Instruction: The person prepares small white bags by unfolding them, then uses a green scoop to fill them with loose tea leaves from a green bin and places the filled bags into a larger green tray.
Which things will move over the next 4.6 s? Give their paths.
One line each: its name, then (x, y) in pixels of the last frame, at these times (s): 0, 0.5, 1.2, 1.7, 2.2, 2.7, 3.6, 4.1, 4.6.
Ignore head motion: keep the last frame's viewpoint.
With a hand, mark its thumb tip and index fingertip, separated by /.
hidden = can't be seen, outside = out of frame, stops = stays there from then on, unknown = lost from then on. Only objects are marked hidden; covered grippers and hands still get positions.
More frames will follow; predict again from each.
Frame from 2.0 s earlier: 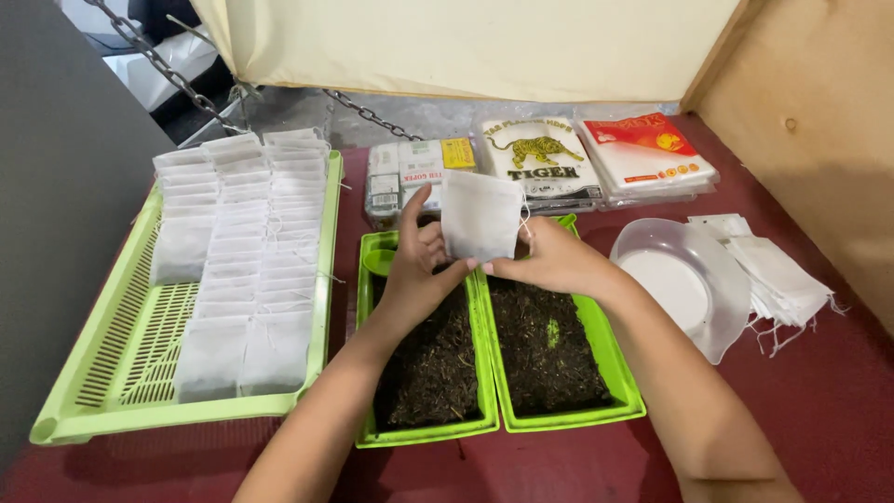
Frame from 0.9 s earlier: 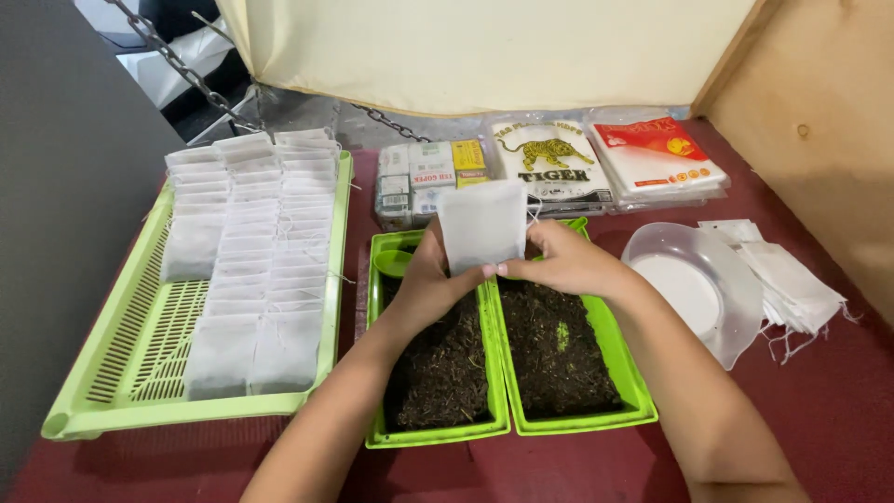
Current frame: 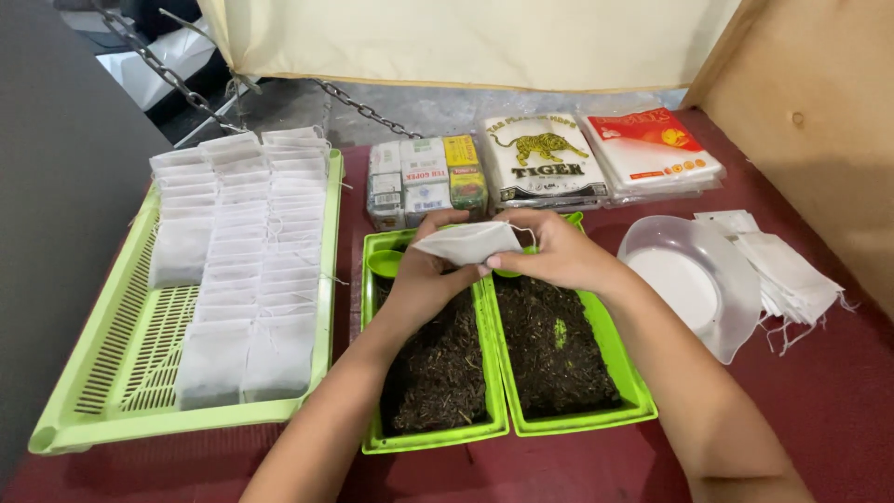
filled white tea bag: (469, 245) (475, 236) (488, 230) (491, 229) (490, 229) (492, 227) (498, 230) stops
left hand: (484, 269)/(465, 214) (491, 269)/(469, 218) (498, 269)/(487, 230) (492, 263)/(485, 234) (484, 256)/(473, 228) (489, 258)/(477, 229) (489, 264)/(480, 238) stops
right hand: (496, 261)/(482, 236) (494, 261)/(476, 239) (504, 261)/(484, 240) (505, 260)/(485, 241) (505, 259)/(482, 240) (510, 252)/(488, 231) stops

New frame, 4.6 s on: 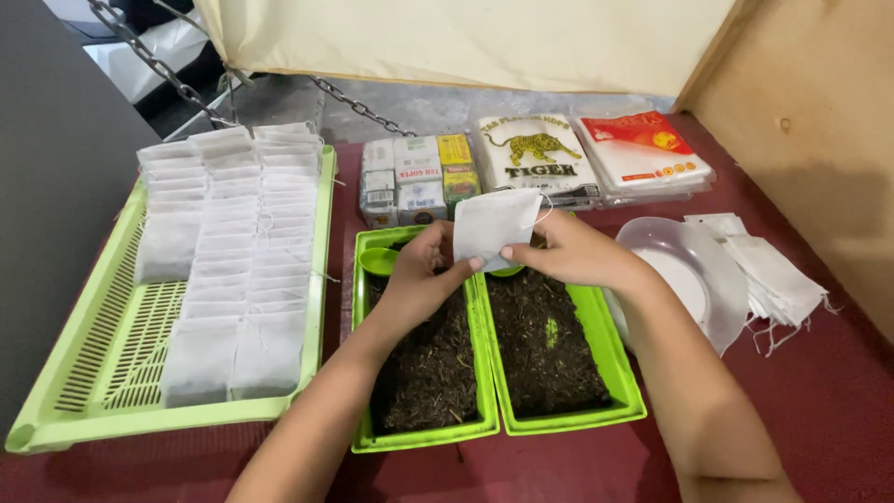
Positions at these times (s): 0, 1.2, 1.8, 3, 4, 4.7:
filled white tea bag: (494, 229) (496, 236) (498, 244) (497, 245) (687, 251) (668, 238)
left hand: (480, 264)/(475, 241) (477, 256)/(468, 243) (483, 265)/(473, 235) (481, 269)/(475, 248) (655, 266)/(662, 238) (635, 234)/(639, 206)
right hand: (506, 252)/(479, 226) (503, 253)/(482, 228) (492, 265)/(472, 240) (520, 267)/(510, 263) (718, 227)/(705, 216) (704, 218)/(705, 186)

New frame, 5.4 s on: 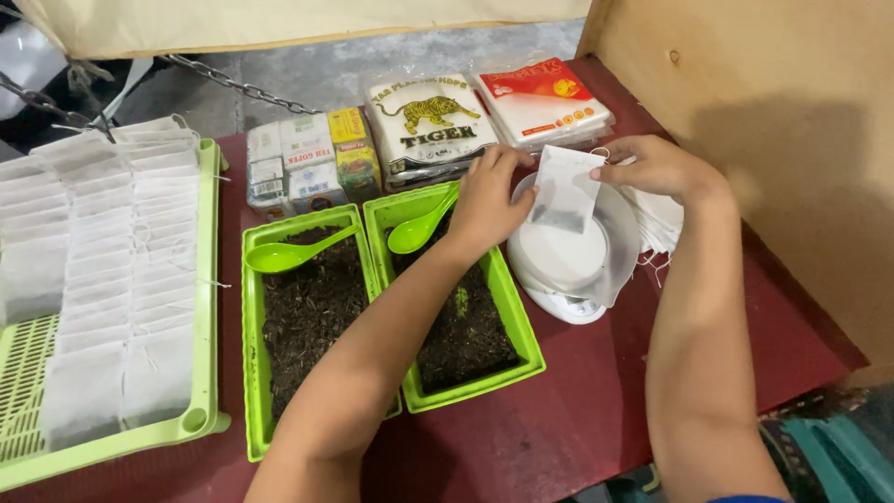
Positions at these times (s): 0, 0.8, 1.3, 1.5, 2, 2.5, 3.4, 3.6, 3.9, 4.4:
filled white tea bag: (566, 190) (567, 191) (568, 191) (569, 189) (575, 163) (547, 189) (281, 259) (174, 255) (36, 276) (18, 284)
left hand: (532, 193)/(530, 166) (534, 198)/(533, 169) (539, 202)/(539, 173) (538, 202)/(539, 176) (549, 213)/(532, 151) (526, 214)/(526, 194) (260, 298)/(251, 269) (157, 300)/(139, 266) (5, 308)/outside outside
right hand: (589, 174)/(595, 156) (592, 168)/(600, 146) (575, 176)/(584, 157) (588, 172)/(593, 161) (589, 158)/(586, 146) (556, 158)/(559, 151) (307, 280)/(294, 256) (200, 282)/(184, 267) (96, 299)/(90, 285) (68, 290)/(71, 275)

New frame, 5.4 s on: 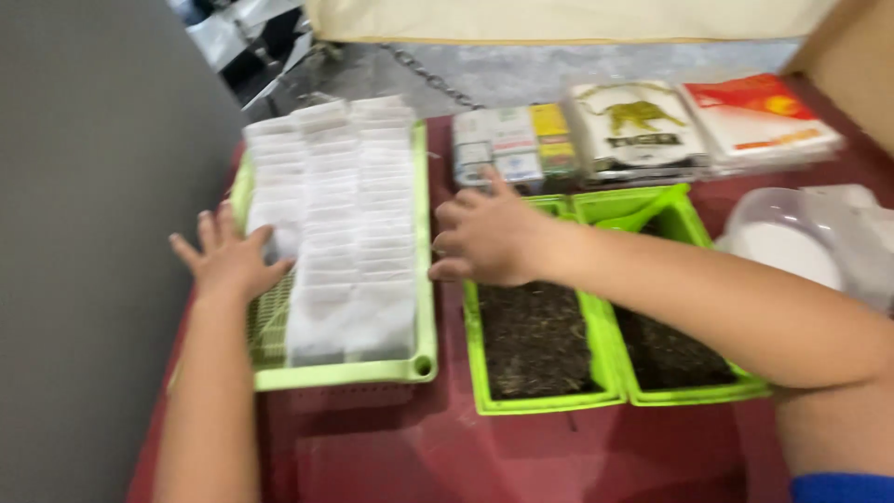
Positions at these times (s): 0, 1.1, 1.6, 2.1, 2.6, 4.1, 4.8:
filled white tea bag: (277, 231) hidden hidden hidden hidden (301, 236) (301, 236)
empty white drawstring tea bag: hidden outside outside outside outside (606, 258) (611, 267)
left hand: (290, 261)/(271, 232) (854, 241)/(869, 204) (888, 245)/outside outside (855, 182)/(844, 174) (581, 244)/(576, 238) (582, 248)/(580, 247)
right hand: (432, 273)/(444, 248) outside/(893, 262) outside outside (886, 180)/outside (617, 238)/(606, 233) (619, 244)/(612, 236)

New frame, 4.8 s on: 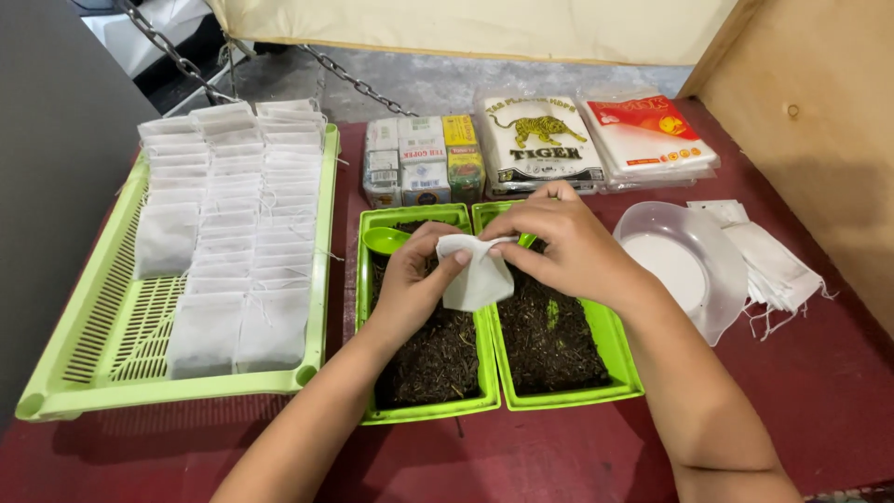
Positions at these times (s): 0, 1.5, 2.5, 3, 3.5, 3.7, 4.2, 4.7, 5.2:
empty white drawstring tea bag: (476, 272) (489, 239) (487, 241) (486, 237) (495, 235) (496, 233) (498, 223) (483, 256) (475, 269)
left hand: (467, 254)/(468, 253) (479, 267)/(460, 227) (474, 264)/(459, 235) (470, 260)/(459, 235) (465, 250)/(453, 230) (465, 249)/(453, 226) (459, 245)/(435, 208) (518, 301)/(480, 218) (486, 299)/(473, 222)
right hand: (494, 251)/(484, 242) (528, 231)/(523, 230) (523, 244)/(526, 243) (526, 244)/(531, 243) (531, 238)/(550, 250) (529, 237)/(559, 250) (536, 229)/(570, 251) (494, 279)/(504, 286) (480, 287)/(482, 306)

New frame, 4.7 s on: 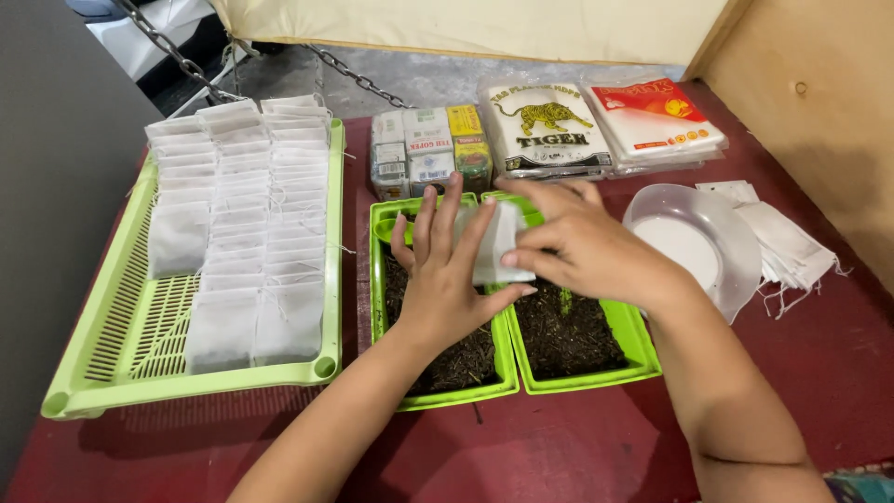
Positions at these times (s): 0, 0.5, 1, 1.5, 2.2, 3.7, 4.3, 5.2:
empty white drawstring tea bag: (496, 243) (488, 257) (497, 267) (492, 257) (490, 224) (489, 233) stops
green plastic scoop: hidden (529, 219) (529, 219) (529, 219) (538, 221) (550, 281) (546, 320) (549, 318)
left hand: (531, 288)/(492, 206) (499, 287)/(484, 210) (497, 294)/(500, 229) (502, 286)/(492, 218) (515, 248)/(496, 175) (517, 247)/(493, 186) (518, 248)/(491, 186) (519, 249)/(498, 189)
right hand: (508, 266)/(518, 273) (494, 274)/(495, 293) (506, 264)/(497, 255) (535, 202)/(517, 203) (586, 205)/(573, 202) (558, 255)/(541, 248) (550, 292)/(534, 289) (565, 271)/(550, 287)

